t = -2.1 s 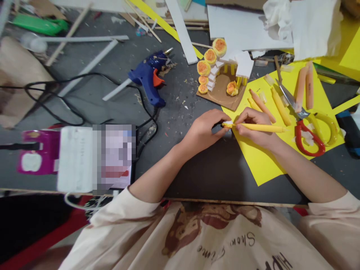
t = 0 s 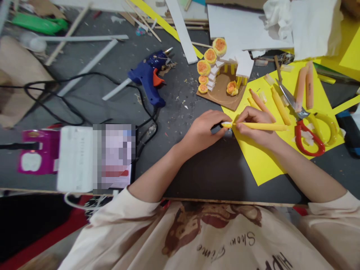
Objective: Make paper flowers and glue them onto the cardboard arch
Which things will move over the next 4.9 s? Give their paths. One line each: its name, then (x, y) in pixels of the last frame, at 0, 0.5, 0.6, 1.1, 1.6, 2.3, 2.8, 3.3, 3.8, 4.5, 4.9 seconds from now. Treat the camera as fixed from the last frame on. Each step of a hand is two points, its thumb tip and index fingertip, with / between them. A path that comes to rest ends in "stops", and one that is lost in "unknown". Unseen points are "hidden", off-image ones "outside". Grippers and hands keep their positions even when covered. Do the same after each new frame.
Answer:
yellow marker: (262, 126) (261, 128) (260, 128) (263, 126) (264, 126) (263, 125) (264, 124) (262, 126) (262, 125) (261, 124) (269, 120)
left hand: (227, 127)/(231, 124) (227, 127)/(231, 124) (227, 127)/(230, 124) (227, 127)/(230, 124) (226, 127)/(230, 124) (227, 126)/(232, 122) (227, 126)/(229, 123) (226, 127)/(230, 124) (224, 127)/(228, 125) (231, 125)/(230, 115) (226, 125)/(228, 117)
right hand: (232, 126)/(241, 127) (231, 129)/(238, 128) (230, 129)/(238, 129) (231, 127)/(241, 128) (232, 127)/(241, 128) (232, 124)/(240, 126) (235, 121)/(243, 125) (232, 126)/(240, 128) (234, 125)/(241, 127) (231, 120)/(235, 121) (245, 112)/(242, 116)

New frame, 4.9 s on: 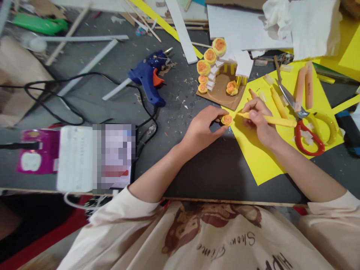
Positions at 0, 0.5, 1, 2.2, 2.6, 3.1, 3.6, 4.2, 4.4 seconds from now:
yellow and orange paper flower: (226, 120) (226, 121) (227, 121) (226, 120) (226, 121) (226, 121) (219, 110) (221, 113) (223, 116)
yellow marker: (268, 119) (257, 126) (258, 126) (257, 125) (262, 123) (262, 121) (266, 118) (270, 115) (271, 114)
left hand: (226, 125)/(228, 117) (225, 125)/(228, 120) (226, 124)/(228, 120) (223, 126)/(227, 118) (223, 126)/(227, 120) (223, 126)/(228, 119) (218, 115)/(223, 102) (225, 119)/(224, 96) (223, 123)/(223, 92)
right hand: (245, 112)/(241, 115) (231, 125)/(239, 126) (232, 125)/(238, 127) (233, 125)/(240, 127) (233, 120)/(242, 124) (236, 116)/(242, 120) unknown

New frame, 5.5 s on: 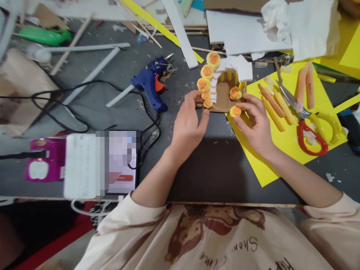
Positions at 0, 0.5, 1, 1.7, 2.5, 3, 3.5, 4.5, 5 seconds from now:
yellow and orange paper flower: (236, 112) (241, 135) (245, 139) stops
yellow marker: (273, 115) (273, 115) (278, 109) (245, 122) (215, 122) (224, 131) (288, 57) stops
yellow marker: (284, 108) (284, 108) (284, 108) (284, 108) (284, 108) (284, 108) (284, 108) (219, 119) (218, 117)
cardboard arch with flowers: (224, 86) (224, 95) stops
orange marker: (301, 89) (301, 89) (301, 89) (301, 89) (301, 89) (301, 89) (301, 89) (301, 89) (310, 86)
left hand: (209, 110)/(204, 93) (153, 104)/(152, 104) (217, 128)/(218, 133) (242, 141)/(246, 122) (220, 124)/(223, 120) (229, 134)/(230, 127) (213, 123)/(218, 104) (227, 120)/(231, 127) (222, 119)/(225, 125)
right hand: (233, 117)/(234, 109) (242, 139)/(238, 132) (268, 116)/(265, 114) (239, 128)/(249, 142) (252, 112)/(251, 112) (241, 129)/(241, 130) (305, 87)/(309, 79) (286, 101)/(282, 101) (281, 113)/(275, 108)

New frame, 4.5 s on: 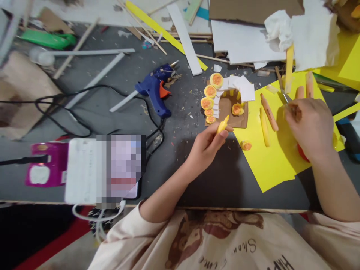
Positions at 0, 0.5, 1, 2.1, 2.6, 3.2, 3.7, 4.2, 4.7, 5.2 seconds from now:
yellow and orange paper flower: (246, 146) (246, 146) (246, 146) (246, 146) (246, 146) (246, 144) (246, 142) (250, 128) (249, 126) (250, 124)
yellow marker: (222, 127) (221, 125) (221, 128) (231, 143) (283, 115) stops
blue hot glue gun: (154, 86) (154, 86) (154, 86) (154, 86) (154, 86) (154, 86) (154, 80) (182, 106) (196, 119) (203, 124)
orange marker: (300, 93) (310, 98) (302, 107) stops
left hand: (230, 129)/(233, 134) (225, 127)/(228, 132) (224, 132)/(228, 125) (237, 146)/(236, 143) (210, 119)/(208, 115) (152, 109)/(141, 99) (157, 99)/(150, 94) (190, 127)/(184, 118) (207, 131)/(202, 131) (212, 131)/(205, 124)
right hand: (286, 109)/(282, 108) (281, 120)/(276, 115) (279, 110)/(273, 109) (247, 142)/(246, 142) (298, 132)/(301, 130) (241, 149)/(239, 141) (244, 149)/(242, 140) (251, 136)/(251, 123) (249, 133)/(251, 120) (250, 131)/(253, 119)

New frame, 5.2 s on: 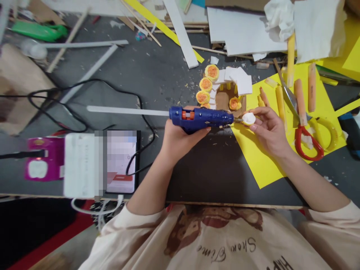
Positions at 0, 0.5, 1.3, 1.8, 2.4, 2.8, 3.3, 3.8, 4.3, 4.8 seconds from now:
yellow and orange paper flower: (249, 119) (247, 122) (243, 126) (245, 125) (246, 122) (246, 122) (245, 122) (245, 122) (253, 115) (226, 61)
blue hot glue gun: (198, 119) (196, 118) (197, 119) (198, 119) (197, 118) (199, 119) (174, 106) (160, 95) (145, 84) (145, 84)
left hand: (208, 127)/(202, 119) (204, 126)/(200, 122) (204, 127)/(201, 125) (205, 128)/(199, 129) (202, 128)/(199, 128) (205, 127)/(200, 122) (192, 112)/(183, 116) unknown
right hand: (248, 126)/(251, 114) (246, 128)/(250, 116) (243, 131)/(243, 121) (244, 129)/(246, 120) (245, 128)/(248, 119) (245, 128)/(247, 119) (245, 128)/(249, 117) (247, 127)/(251, 118) (252, 118)/(257, 110) (226, 70)/(224, 66)

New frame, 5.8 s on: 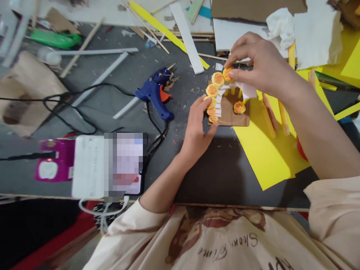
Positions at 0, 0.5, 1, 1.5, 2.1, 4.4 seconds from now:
white tissue sheet: (317, 39) (317, 39) (317, 39) (317, 39) (317, 39) (258, 133)
left hand: (220, 124)/(212, 100) (220, 124)/(212, 100) (219, 123)/(213, 100) (221, 125)/(210, 97) (221, 124)/(211, 96) (212, 123)/(219, 117)
right hand: (231, 74)/(222, 70) (233, 75)/(226, 68) (230, 74)/(220, 67) (229, 74)/(224, 66) (232, 72)/(226, 60) (257, 164)/(250, 145)

